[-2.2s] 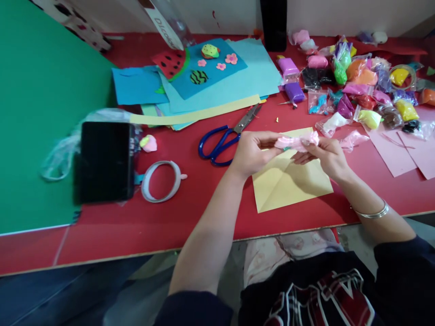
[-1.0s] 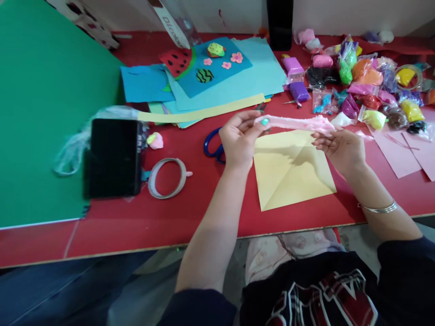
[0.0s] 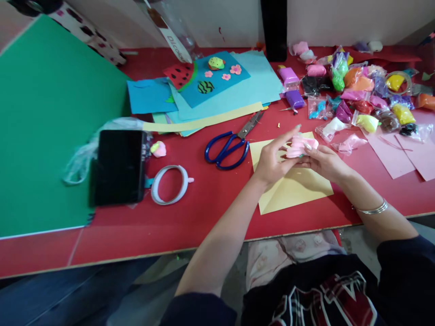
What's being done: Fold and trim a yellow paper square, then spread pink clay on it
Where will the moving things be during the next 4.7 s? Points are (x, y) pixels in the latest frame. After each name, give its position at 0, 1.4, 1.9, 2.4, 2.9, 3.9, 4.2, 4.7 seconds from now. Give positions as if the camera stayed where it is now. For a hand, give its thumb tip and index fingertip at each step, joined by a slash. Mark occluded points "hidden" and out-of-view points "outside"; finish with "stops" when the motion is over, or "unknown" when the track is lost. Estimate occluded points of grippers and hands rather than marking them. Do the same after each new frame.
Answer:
left hand: (303, 158)/(301, 134) (306, 153)/(304, 139) (295, 146)/(288, 123) (300, 148)/(300, 148) (311, 155)/(301, 126) (294, 153)/(290, 136) (280, 147)/(277, 141) (298, 156)/(295, 152)
right hand: (302, 146)/(290, 150) (298, 148)/(292, 149) (313, 150)/(303, 139) (303, 145)/(310, 147) (307, 141)/(296, 138) (303, 147)/(296, 153) (309, 142)/(309, 140) (302, 145)/(294, 140)

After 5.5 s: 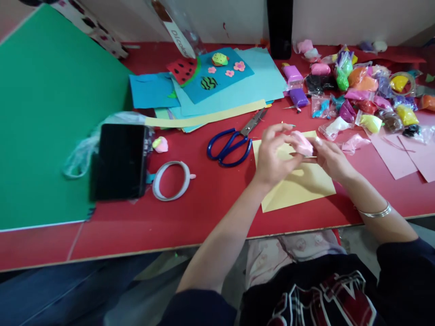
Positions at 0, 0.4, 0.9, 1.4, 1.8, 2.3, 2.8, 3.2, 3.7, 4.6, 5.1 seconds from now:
pink clay lump: (302, 144) (320, 137) (315, 152) (319, 153) (318, 155) (348, 153) (364, 259) (340, 250) (312, 240) (309, 178) (307, 173)
yellow paper square: (294, 173) (294, 173) (294, 173) (294, 173) (294, 173) (293, 171) (292, 214) (293, 195) (268, 191) (275, 197) (275, 193)
left hand: (299, 146)/(291, 140) (256, 156)/(259, 132) (163, 148)/(114, 144) (155, 146)/(85, 146) (156, 149)/(76, 144) (273, 197)/(260, 157) (270, 256)/(283, 229) (251, 208)/(247, 197) (244, 185)/(232, 162) (278, 200)/(276, 173) (284, 201)/(279, 173)
right hand: (309, 145)/(297, 144) (317, 135)/(317, 139) (307, 146)/(311, 154) (303, 154)/(316, 156) (308, 155)/(306, 141) (341, 139)/(359, 158) (344, 270)/(328, 230) (328, 213)/(327, 218) (292, 218)/(300, 230) (297, 181)/(282, 159) (302, 177)/(283, 150)

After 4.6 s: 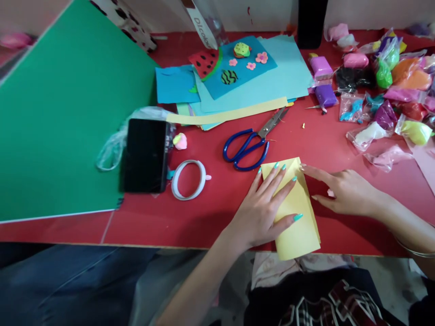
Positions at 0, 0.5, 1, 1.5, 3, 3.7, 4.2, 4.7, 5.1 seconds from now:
pink clay lump: (331, 193) (330, 189) (330, 184) (324, 196) (331, 181) (331, 181) (334, 180) (339, 177) (339, 177)
left hand: (294, 214)/(293, 182) (300, 216)/(297, 182) (302, 216)/(300, 181) (301, 214)/(299, 181) (304, 217)/(301, 180) (308, 214)/(301, 178) (298, 227)/(303, 189) (309, 232)/(304, 186) (308, 229)/(304, 184)
right hand: (317, 194)/(302, 167) (323, 191)/(304, 158) (322, 187)/(307, 152) (321, 194)/(297, 173) (321, 178)/(303, 143) (321, 177)/(303, 144) (324, 175)/(302, 153) (329, 175)/(309, 159) (328, 175)/(308, 159)

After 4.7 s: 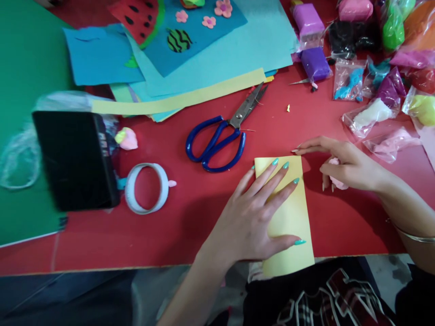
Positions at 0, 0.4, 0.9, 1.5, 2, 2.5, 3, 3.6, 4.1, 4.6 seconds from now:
pink clay lump: (337, 174) (337, 174) (337, 174) (337, 174) (337, 174) (337, 173) (337, 174) (337, 174) (334, 173) (322, 179)
left hand: (302, 239)/(295, 184) (301, 235)/(295, 182) (298, 229)/(295, 183) (295, 228)/(296, 184) (295, 227)/(296, 184) (292, 224)/(296, 184) (291, 225)/(296, 183) (291, 223)/(296, 183) (291, 224)/(298, 184) (266, 196)/(275, 169)
right hand: (324, 171)/(300, 152) (324, 171)/(299, 152) (324, 171)/(299, 152) (324, 171)/(299, 153) (323, 171)/(300, 153) (324, 171)/(299, 153) (323, 171)/(299, 152) (324, 171)/(297, 151) (326, 177)/(295, 161) (317, 178)/(300, 164)

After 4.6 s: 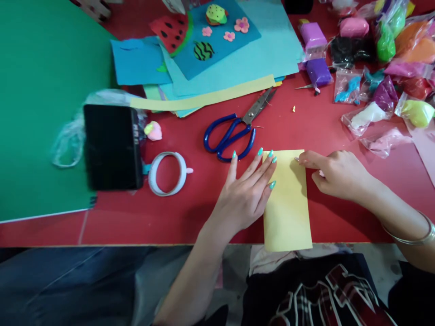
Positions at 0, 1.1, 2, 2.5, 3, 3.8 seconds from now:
pink clay lump: (322, 173) hidden hidden (378, 206) hidden hidden
yellow paper square: (287, 200) (306, 177) (302, 178) (305, 201) (287, 178) (293, 184)
left hand: (270, 185)/(279, 161) (279, 171)/(280, 162) (300, 247)/(296, 226) (303, 257)/(304, 208) (261, 202)/(262, 202) (255, 185)/(247, 173)
right hand: (317, 171)/(301, 159) (319, 152)/(306, 142) (318, 152)/(306, 141) (372, 191)/(348, 182) (330, 222)/(316, 206) (308, 225)/(304, 207)

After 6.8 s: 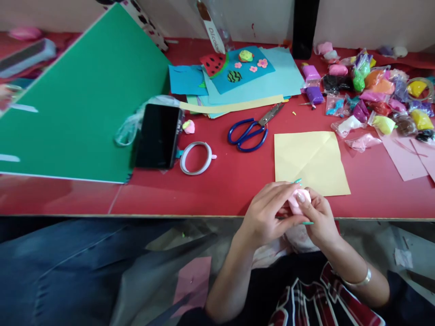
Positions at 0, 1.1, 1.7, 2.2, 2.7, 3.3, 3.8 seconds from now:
pink clay lump: (299, 201) (304, 203) (318, 202) (332, 196) (366, 186) (309, 140) (306, 140)
small pink clay piece: hidden hidden hidden (307, 210) (259, 179) hidden hidden
left hand: (309, 220)/(304, 186) (301, 207)/(300, 195) (302, 208)/(305, 205) (301, 204)/(304, 188) (257, 186)/(263, 171) (296, 173)/(301, 168) (316, 202)/(308, 178)
right hand: (297, 194)/(294, 204) (308, 199)/(305, 202) (295, 212)/(302, 211) (319, 190)/(322, 194) (353, 173)/(352, 167) (298, 123)/(302, 138) (296, 126)/(298, 142)

